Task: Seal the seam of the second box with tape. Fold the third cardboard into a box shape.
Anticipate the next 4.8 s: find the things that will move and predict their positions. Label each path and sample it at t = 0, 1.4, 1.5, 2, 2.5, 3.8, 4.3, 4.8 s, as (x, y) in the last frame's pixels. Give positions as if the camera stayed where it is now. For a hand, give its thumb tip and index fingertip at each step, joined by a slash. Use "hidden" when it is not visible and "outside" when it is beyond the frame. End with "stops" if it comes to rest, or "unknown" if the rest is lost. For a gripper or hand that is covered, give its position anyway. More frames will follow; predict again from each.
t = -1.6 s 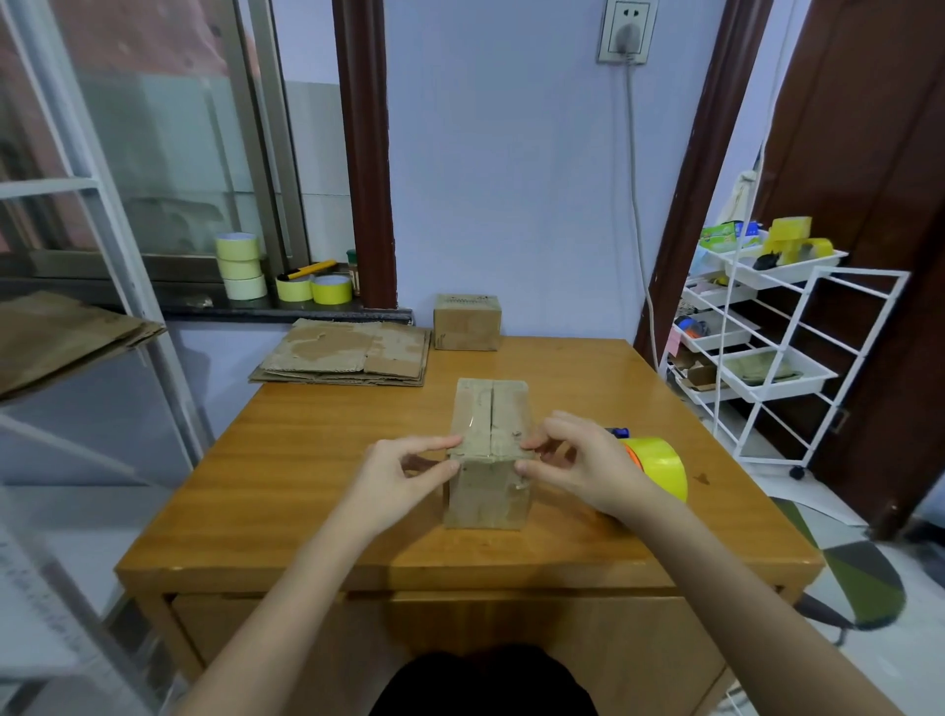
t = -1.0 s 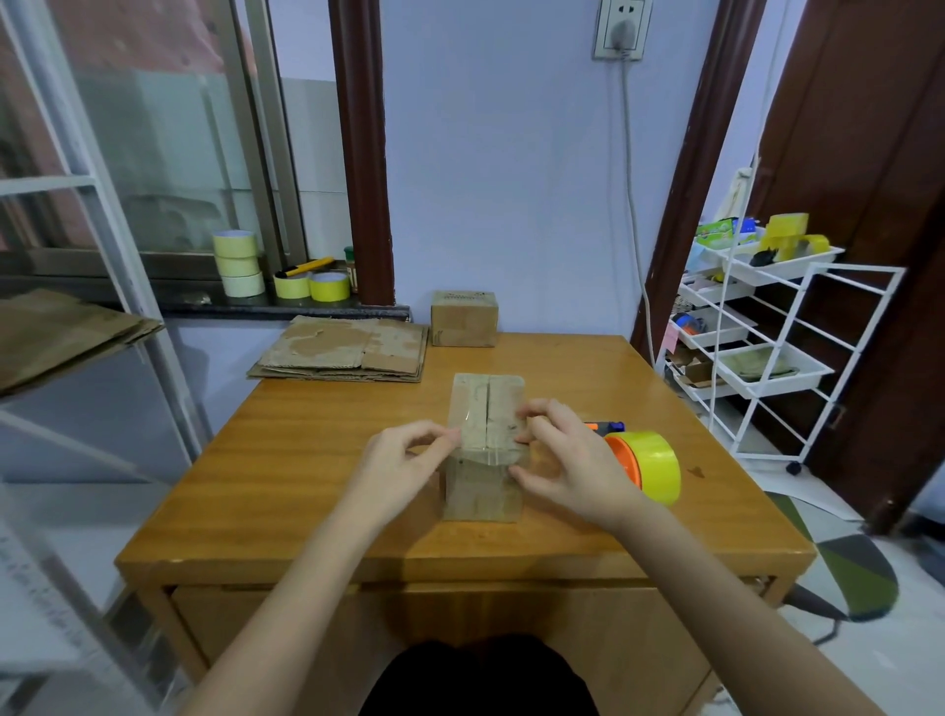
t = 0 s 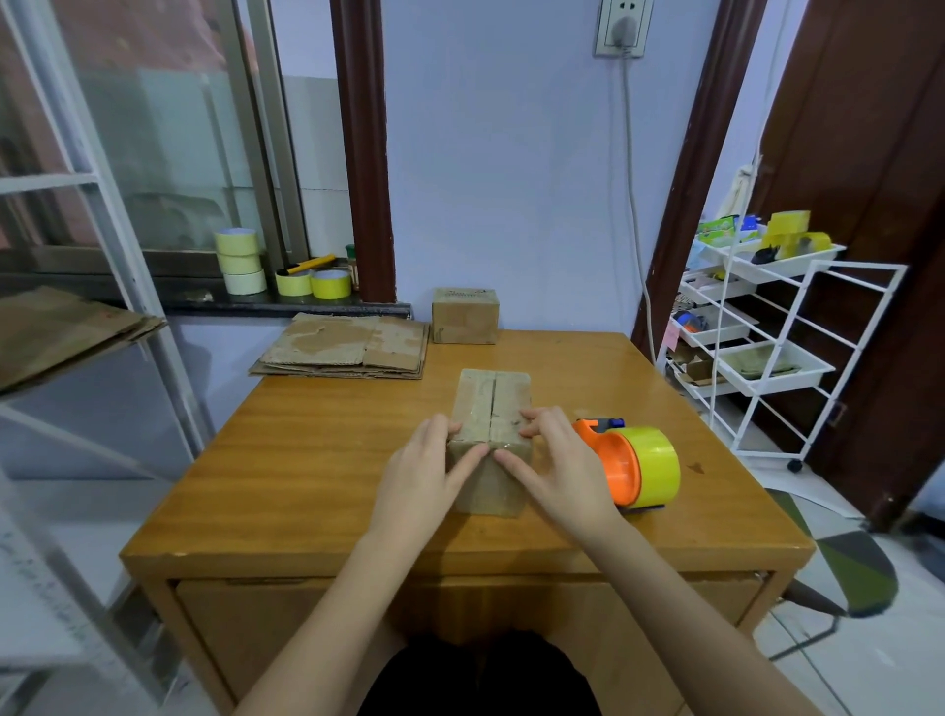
small taped cardboard box: (490, 440) (491, 437) (494, 439) (482, 460) (478, 464) (545, 334) (539, 319) (535, 311)
left hand: (483, 445)/(456, 429) (471, 443)/(473, 426) (480, 445)/(478, 428) (563, 469)/(534, 455) (442, 455)/(431, 458) (534, 350)/(504, 326) (532, 332)/(496, 307) (515, 332)/(496, 327)
right hand: (496, 450)/(520, 435) (520, 452)/(531, 420) (525, 447)/(535, 415) (574, 456)/(563, 449) (543, 437)/(539, 421) (578, 321)/(586, 329) (569, 306)/(574, 312) (563, 315)/(566, 328)

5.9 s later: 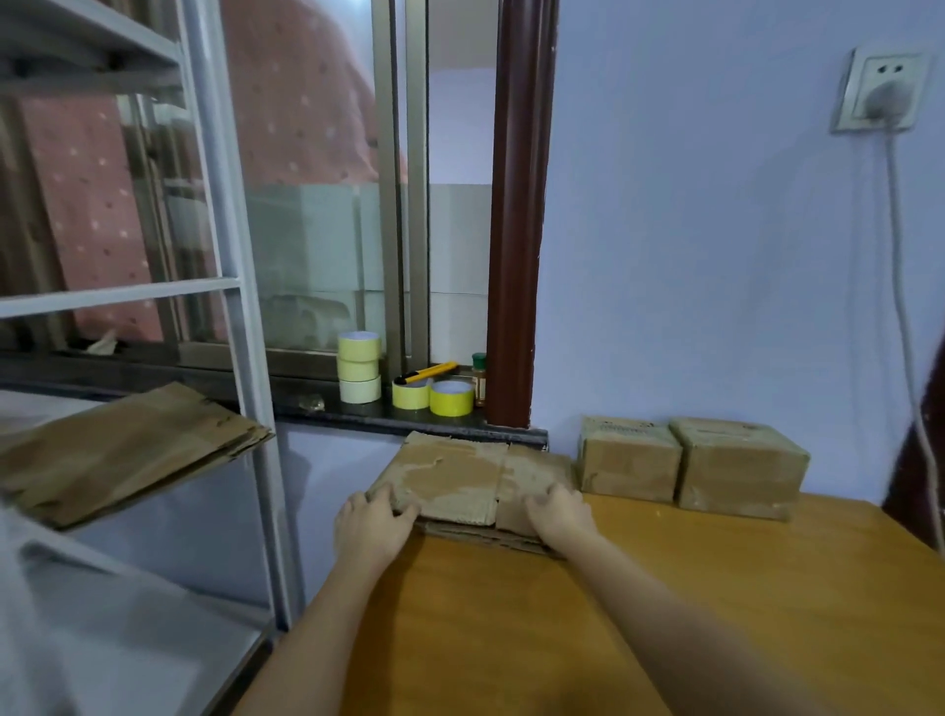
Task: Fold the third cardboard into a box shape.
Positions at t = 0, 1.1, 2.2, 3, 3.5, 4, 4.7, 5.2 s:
larger foldable cardboard box: (472, 484) outside outside outside outside outside outside outside
left hand: (410, 498)/(387, 481) (572, 712)/(524, 649) outside/(595, 696) outside (677, 641)/(611, 568) (655, 711)/(617, 568) outside/(745, 669) unknown
right hand: (526, 490)/(554, 490) outside outside outside outside outside outside outside

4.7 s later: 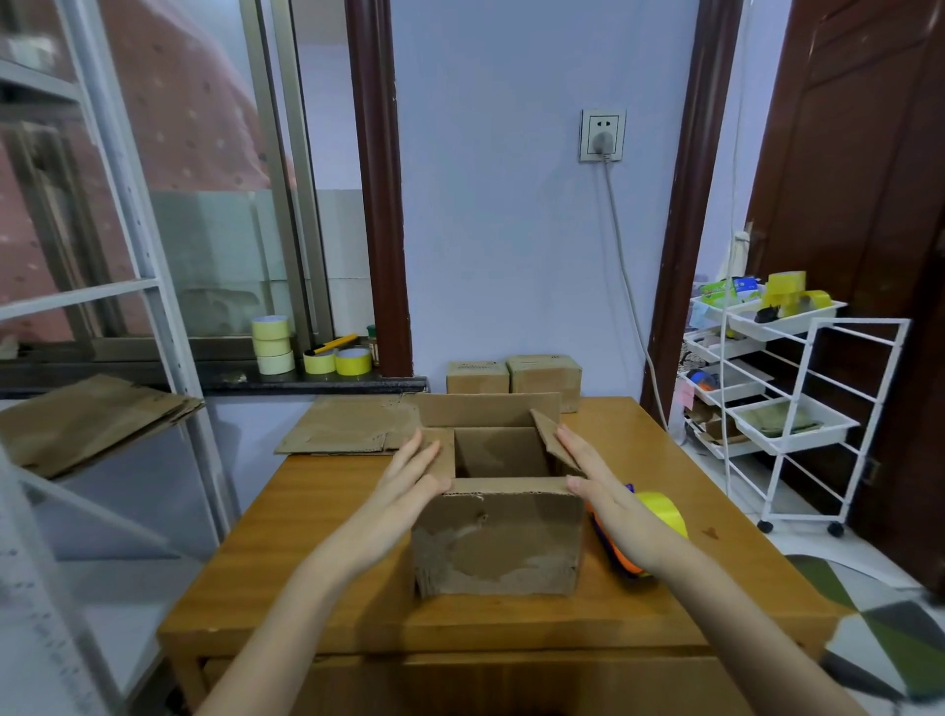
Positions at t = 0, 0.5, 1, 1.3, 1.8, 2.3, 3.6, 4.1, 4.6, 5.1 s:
left hand: (461, 469)/(451, 431) (442, 455)/(439, 424) (423, 453)/(416, 429) (424, 451)/(394, 406) (424, 451)/(442, 420) (443, 438)/(439, 435) (422, 544)/(407, 482) (432, 547)/(423, 513) (410, 572)/(428, 521) (395, 477)/(408, 467)
right hand: (565, 475)/(555, 426) (556, 471)/(534, 446) (559, 459)/(553, 444) (557, 452)/(573, 403) (559, 455)/(537, 436) (525, 438)/(541, 443) (551, 522)/(552, 505) (557, 508)/(559, 493) (564, 584)/(562, 527) (594, 457)/(575, 448)

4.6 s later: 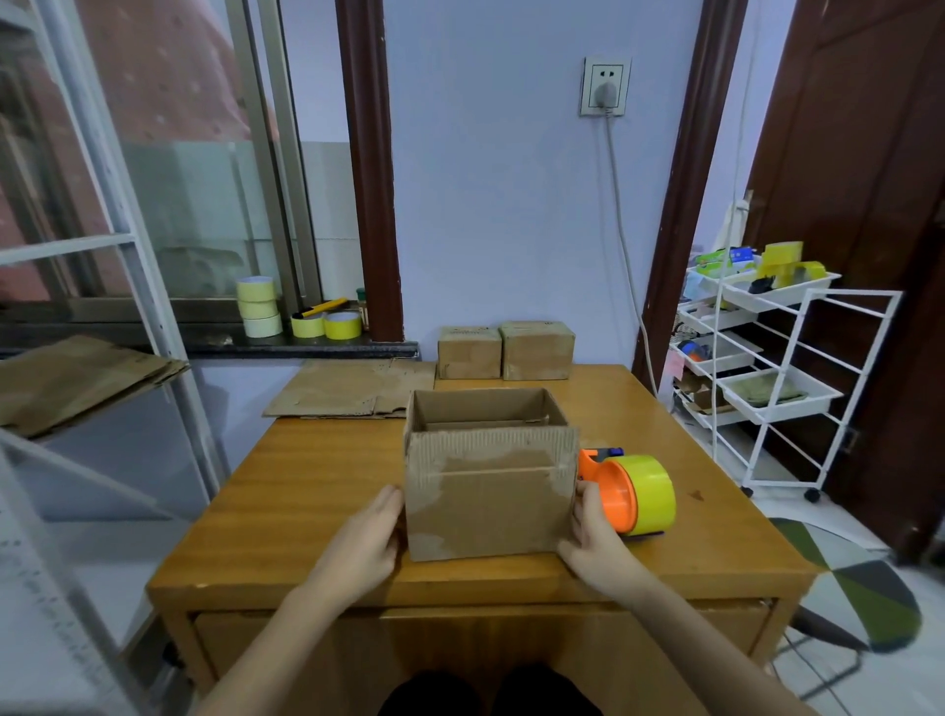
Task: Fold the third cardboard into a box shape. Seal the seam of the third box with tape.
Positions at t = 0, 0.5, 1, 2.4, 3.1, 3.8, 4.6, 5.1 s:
orange and blue tape dispenser with yellow roll: (631, 492) (631, 492) (631, 492) (631, 492) (631, 492) (631, 492) (641, 493) (638, 461)
left hand: (399, 532)/(418, 483) (385, 439)/(398, 428) (425, 425)/(422, 395) (371, 466)/(413, 446) (430, 451)/(412, 402) (427, 449)/(436, 418) stops
right hand: (552, 543)/(552, 489) (586, 420)/(567, 410) (550, 430)/(540, 406) (545, 471)/(525, 441) (539, 453)/(550, 385) (545, 450)/(538, 423) (625, 548)/(645, 498) (619, 500)/(623, 482)

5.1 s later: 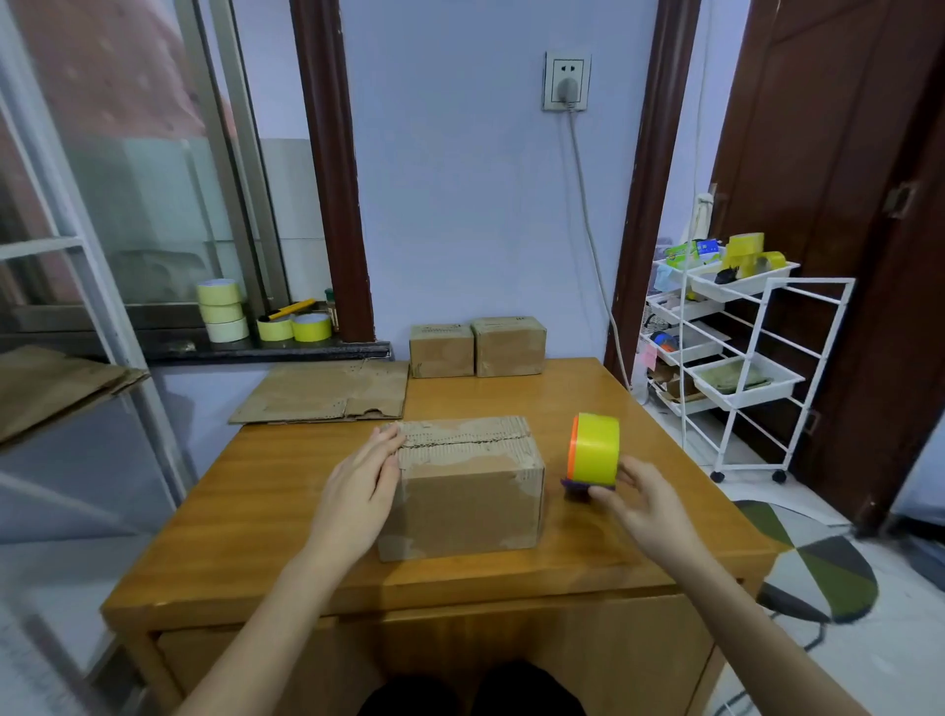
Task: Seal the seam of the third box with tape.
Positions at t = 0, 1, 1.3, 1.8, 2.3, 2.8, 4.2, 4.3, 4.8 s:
orange and blue tape dispenser with yellow roll: (592, 455) (424, 331) (441, 347) (443, 364) (425, 363) (435, 373) (493, 383) (488, 386) (481, 389)
left hand: (395, 452)/(406, 423) (400, 438)/(398, 419) (367, 404)/(384, 398) (382, 403)/(394, 406) (370, 398)/(388, 407) (370, 401)/(384, 410) (363, 404)/(365, 413) (358, 405)/(358, 421) (358, 418)/(357, 449)
right hand: (589, 492)/(593, 474) (448, 305)/(489, 285) (473, 319)/(512, 316) (479, 339)/(516, 342) (427, 359)/(487, 318) (417, 366)/(481, 332) (475, 369)/(523, 341) (460, 380)/(507, 342) (442, 393)/(477, 355)

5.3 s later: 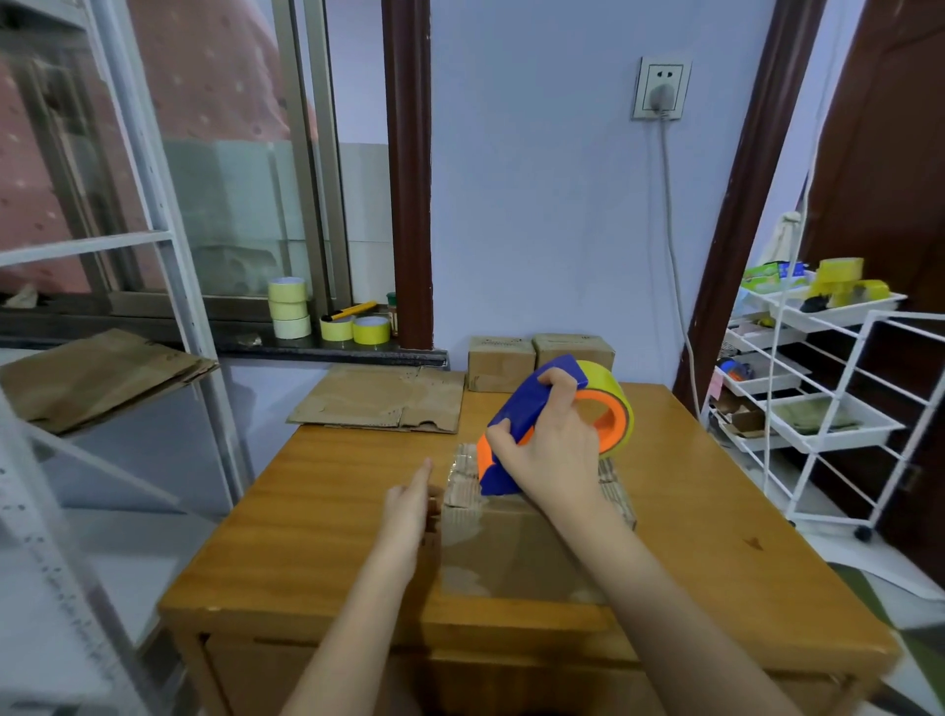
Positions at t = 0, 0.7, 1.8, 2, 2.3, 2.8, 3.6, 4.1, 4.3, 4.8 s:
larger foldable cardboard box: (523, 527) (523, 527) (525, 526) (510, 521) (504, 518) (507, 520) (521, 518) (524, 519) (517, 518) (496, 516)
orange and blue tape dispenser with yellow roll: (555, 419) (557, 427) (558, 432) (545, 427) (537, 426) (541, 428) (601, 413) (580, 394) (589, 405) (583, 413)
left hand: (431, 457)/(424, 484) (437, 463)/(437, 490) (468, 471)/(421, 440) (445, 456)/(455, 423) (457, 468)/(458, 424) (460, 462)/(457, 422) (470, 465)/(468, 426) (534, 477)/(519, 435) (539, 487)/(516, 437) (528, 477)/(503, 429)
right hand: (503, 418)/(539, 375) (512, 417)/(548, 379) (514, 417)/(556, 385) (504, 412)/(544, 383) (496, 412)/(538, 385) (510, 416)/(551, 387) (552, 414)/(580, 370) (527, 411)/(534, 355) (537, 411)/(557, 362) (529, 415)/(561, 372)

